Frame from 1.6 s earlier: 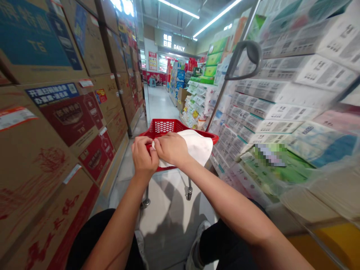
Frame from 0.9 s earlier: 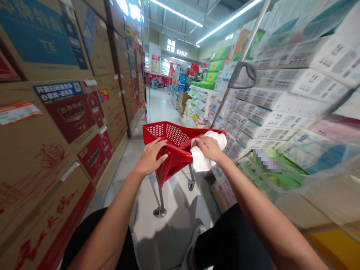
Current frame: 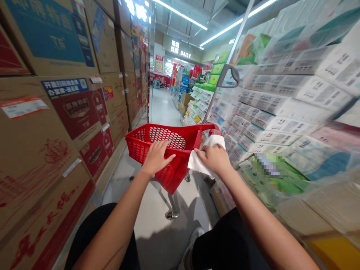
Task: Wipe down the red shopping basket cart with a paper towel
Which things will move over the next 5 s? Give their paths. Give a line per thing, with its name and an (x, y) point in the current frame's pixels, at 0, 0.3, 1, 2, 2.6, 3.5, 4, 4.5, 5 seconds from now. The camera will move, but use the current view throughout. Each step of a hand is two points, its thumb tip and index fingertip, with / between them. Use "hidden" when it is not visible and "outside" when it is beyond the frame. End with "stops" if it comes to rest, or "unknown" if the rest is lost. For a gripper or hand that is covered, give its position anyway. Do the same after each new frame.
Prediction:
red shopping cart: (172, 150) (171, 152) (177, 153) (181, 148) stops
white paper towel: (206, 155) (215, 154) (206, 158) (171, 166) (201, 159) (208, 157) (165, 170) (200, 160) (185, 165)
left hand: (173, 155)/(171, 143) (167, 156)/(162, 153) (160, 167)/(152, 164) (156, 170)/(155, 168) (156, 171)/(148, 169) (157, 170)/(148, 168) (153, 168)/(149, 170) (157, 170)/(150, 169) (155, 170)/(148, 170)
right hand: (196, 150)/(204, 155) (201, 156)/(205, 155) (194, 154)/(199, 154) (164, 165)/(171, 162) (197, 156)/(200, 155) (202, 155)/(207, 152) (162, 163)/(169, 163) (193, 151)/(198, 154) (187, 155)/(191, 157)

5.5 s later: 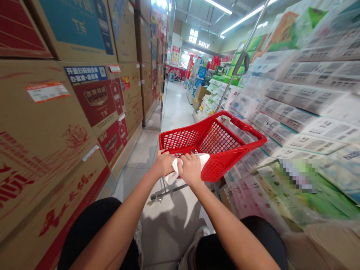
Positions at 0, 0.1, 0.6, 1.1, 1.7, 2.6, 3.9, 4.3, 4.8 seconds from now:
red shopping cart: (202, 146) (202, 145) (192, 148) (194, 145) (201, 148) (201, 147) (194, 147) (199, 146) (196, 146)
white paper towel: (184, 166) (184, 166) (220, 155) (183, 166) (180, 167) (180, 166) (204, 159) (190, 162) (202, 159)
left hand: (177, 167)/(174, 166) (176, 165)/(173, 165) (166, 166)/(160, 163) (163, 164)/(158, 165) (167, 166)/(166, 166) (168, 163)/(167, 164) (163, 166)/(155, 165) (168, 165)/(163, 164) (167, 165)/(160, 164)
right hand: (180, 159)/(183, 162) (177, 161)/(181, 162) (218, 147)/(220, 151) (186, 156)/(192, 158) (174, 158)/(177, 161) (173, 156)/(175, 160) (205, 151)/(209, 155) (191, 154)/(194, 157) (204, 152)/(209, 154)

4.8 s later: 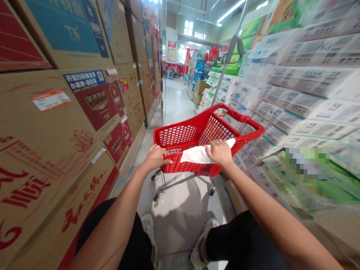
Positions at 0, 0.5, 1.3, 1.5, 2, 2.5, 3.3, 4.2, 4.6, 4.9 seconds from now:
white paper towel: (205, 153) (182, 160) (190, 160) (179, 162) (222, 153) (200, 156) (227, 153) (227, 156) (211, 161) (245, 148)
left hand: (171, 161)/(164, 160) (171, 159)/(170, 161) (171, 162)/(166, 162) (167, 161)/(167, 162) (176, 163)/(169, 162) (176, 162)/(170, 160) (173, 164)/(168, 161) (177, 167)/(173, 163) (173, 165)/(168, 164) (173, 164)/(166, 164)
right hand: (207, 146)/(212, 148) (173, 155)/(177, 157) (189, 152)/(192, 154) (175, 157)/(180, 158) (222, 146)/(222, 149) (201, 151)/(199, 142) (204, 148)/(206, 152) (204, 152)/(205, 156) (193, 154)/(197, 156) (230, 142)/(232, 147)

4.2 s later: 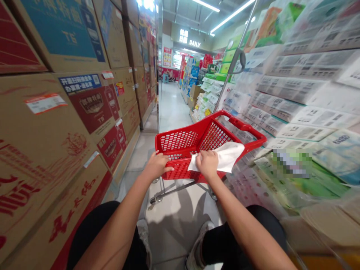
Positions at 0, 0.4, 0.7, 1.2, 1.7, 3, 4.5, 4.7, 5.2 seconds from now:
red shopping cart: (199, 146) (198, 145) (193, 147) (199, 148) (195, 148) (197, 145) (197, 143) (195, 142) (189, 146)
white paper towel: (220, 157) (205, 162) (236, 150) (193, 165) (230, 154) (190, 163) (205, 158) (203, 159) (211, 150)
left hand: (173, 169)/(168, 166) (168, 168)/(163, 167) (168, 166)/(161, 166) (167, 166)/(162, 167) (170, 168)/(164, 167) (166, 165)/(166, 164) (175, 166)/(171, 164) (176, 166)/(171, 166) (198, 182)/(193, 174)
right hand: (199, 154)/(199, 158) (188, 156)/(192, 159) (223, 145)/(225, 149) (172, 162)/(178, 162) (202, 157)/(208, 145) (164, 168)/(170, 152) (189, 155)/(190, 157) (184, 158)/(185, 161) (203, 158)/(198, 160)

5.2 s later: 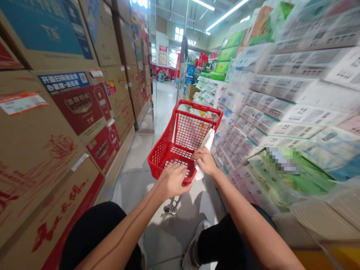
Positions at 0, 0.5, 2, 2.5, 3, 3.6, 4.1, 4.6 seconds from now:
red shopping cart: (183, 146) (174, 147) (169, 143) (171, 145) stops
white paper towel: (205, 150) (198, 149) (185, 169) (184, 173) (177, 177) (174, 183) (180, 180) (181, 178)
left hand: (191, 182)/(186, 175) (160, 161)/(165, 163) (158, 152)/(151, 141) (157, 150)/(154, 138) (158, 152)/(157, 142) stops
right hand: (197, 158)/(192, 160) (195, 166)/(192, 155) (168, 177)/(175, 175) (178, 180)/(186, 174) (171, 179)/(180, 175) (159, 179)/(167, 175) (176, 179)/(184, 177) (176, 178)/(183, 176)

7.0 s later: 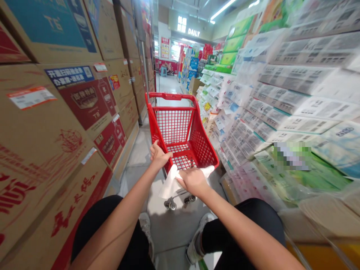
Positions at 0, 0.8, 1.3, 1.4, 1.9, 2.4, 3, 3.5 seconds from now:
red shopping cart: (180, 141) (186, 147) (175, 143) (173, 144) (174, 142) stops
white paper towel: (181, 181) (216, 189) (211, 165) (208, 163) (185, 157) (204, 159) (208, 159) (174, 152)
left hand: (171, 154)/(158, 142) (155, 131)/(144, 128) (157, 138)/(147, 133) (154, 138)/(145, 134) (151, 140)/(146, 139) (157, 141)/(151, 138) (149, 140)/(144, 138) (154, 142)/(148, 138)
right hand: (176, 178)/(182, 178) (212, 191)/(219, 192) (214, 163)/(217, 165) (208, 159)/(212, 161) (177, 151)/(182, 151) (193, 145)/(196, 152) (211, 151)/(213, 156) (166, 140)/(169, 144)

